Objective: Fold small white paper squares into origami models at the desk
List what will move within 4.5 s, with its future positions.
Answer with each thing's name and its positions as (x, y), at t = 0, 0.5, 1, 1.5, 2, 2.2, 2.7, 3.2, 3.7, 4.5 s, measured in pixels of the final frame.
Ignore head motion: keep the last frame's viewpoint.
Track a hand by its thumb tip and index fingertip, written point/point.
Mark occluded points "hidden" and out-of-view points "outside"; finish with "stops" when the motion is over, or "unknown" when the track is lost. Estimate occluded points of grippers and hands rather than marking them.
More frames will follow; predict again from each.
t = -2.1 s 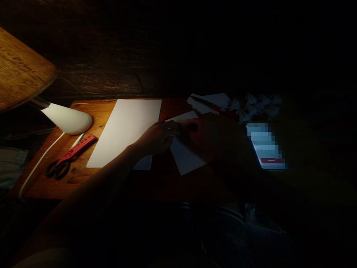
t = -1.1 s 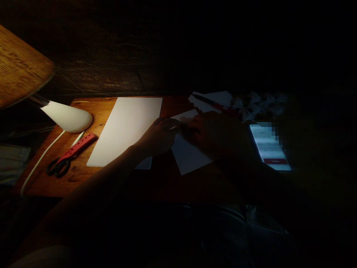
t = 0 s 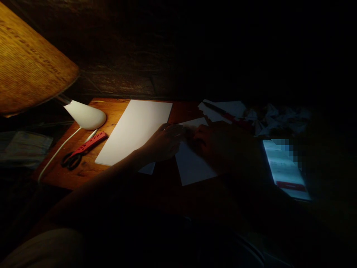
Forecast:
small folded white paper origami: (180, 134) (180, 134) (180, 135) (178, 134) (178, 136) (179, 137) (182, 141) stops
left hand: (176, 143)/(186, 140) (176, 144)/(186, 140) (176, 143)/(186, 140) (176, 143)/(186, 139) (178, 138)/(187, 131) (181, 140)/(187, 136) (180, 142)/(192, 141) (179, 143)/(193, 140) (178, 142)/(190, 141) (179, 143)/(190, 139)
right hand: (196, 140)/(195, 144) (196, 140)/(196, 143) (196, 139)/(195, 142) (193, 139)/(194, 140) (195, 138)/(194, 140) (194, 138)/(191, 139) (202, 138)/(197, 140) stops

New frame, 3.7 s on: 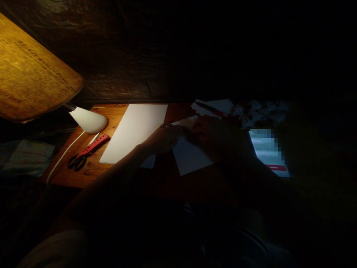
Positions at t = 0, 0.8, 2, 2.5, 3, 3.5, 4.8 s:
small folded white paper origami: (180, 138) (180, 137) (179, 134) (179, 135) (179, 133) (176, 131) hidden
cut white paper sheet: (190, 144) (190, 144) (190, 144) (190, 144) (190, 144) (190, 144) (195, 139)
right hand: (196, 133)/(192, 136) (197, 133)/(192, 135) (195, 133)/(190, 136) (195, 133)/(190, 135) (198, 134)/(191, 136) (195, 130)/(192, 133) (193, 139)/(190, 135)

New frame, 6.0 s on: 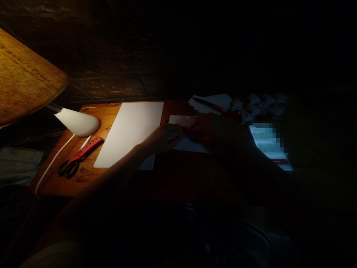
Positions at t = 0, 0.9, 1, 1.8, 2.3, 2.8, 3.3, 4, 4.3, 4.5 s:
left hand: (182, 139)/(186, 140) (177, 146)/(188, 142) (177, 146)/(187, 144) stops
right hand: (191, 137)/(190, 139) (190, 131)/(190, 132) (190, 131)/(190, 132) (189, 131)/(190, 131) (187, 131)/(190, 131) (188, 130)/(191, 130) (188, 130)/(190, 130) (193, 128)/(193, 128) (190, 130)/(190, 130) (191, 129)/(190, 128)

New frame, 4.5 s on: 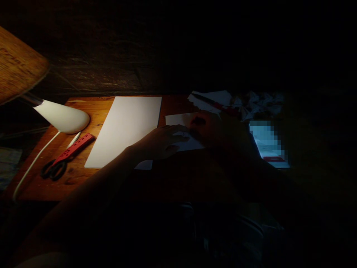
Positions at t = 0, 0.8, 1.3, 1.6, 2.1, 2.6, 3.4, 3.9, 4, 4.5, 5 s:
left hand: (175, 147)/(189, 141) (174, 147)/(187, 139) (175, 147)/(186, 140) (175, 146)/(186, 142) (175, 147)/(187, 140) (178, 148)/(188, 139) (178, 148)/(189, 137) (178, 147)/(188, 139) (177, 146)/(185, 139) (176, 145)/(185, 138) (177, 145)/(184, 134)
right hand: (191, 126)/(190, 125) (201, 131)/(193, 133) (197, 132)/(197, 136) (199, 133)/(196, 137) (199, 132)/(194, 134) (201, 131)/(197, 134) (199, 135)/(195, 139) (193, 136)/(190, 138) (193, 136)/(190, 136) (196, 139)/(194, 143) (190, 141)/(188, 144)

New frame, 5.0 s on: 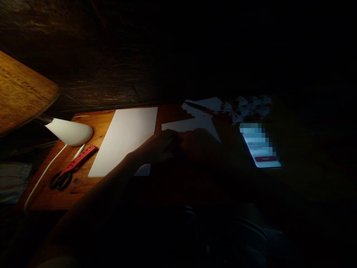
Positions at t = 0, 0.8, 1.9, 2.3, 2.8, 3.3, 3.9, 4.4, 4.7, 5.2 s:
small folded white paper origami: hidden hidden hidden hidden hidden (175, 133) (173, 129) (178, 125) (181, 124) (183, 124)
left hand: (173, 151)/(180, 140) (173, 150)/(179, 146) (172, 149)/(183, 144) (172, 150)/(183, 144) (173, 149)/(179, 144) (175, 140)/(178, 139) (176, 138)/(172, 129) (184, 125)/(178, 124) (180, 124)/(178, 126) (183, 127)/(178, 130)
right hand: (184, 147)/(184, 149) (191, 148)/(185, 151) (194, 137)/(187, 139) (194, 137)/(191, 138) (184, 137)/(186, 137) (184, 135)/(185, 133) (184, 133)/(187, 131) (182, 127)/(183, 132) (184, 127)/(187, 134) (186, 127)/(188, 132)

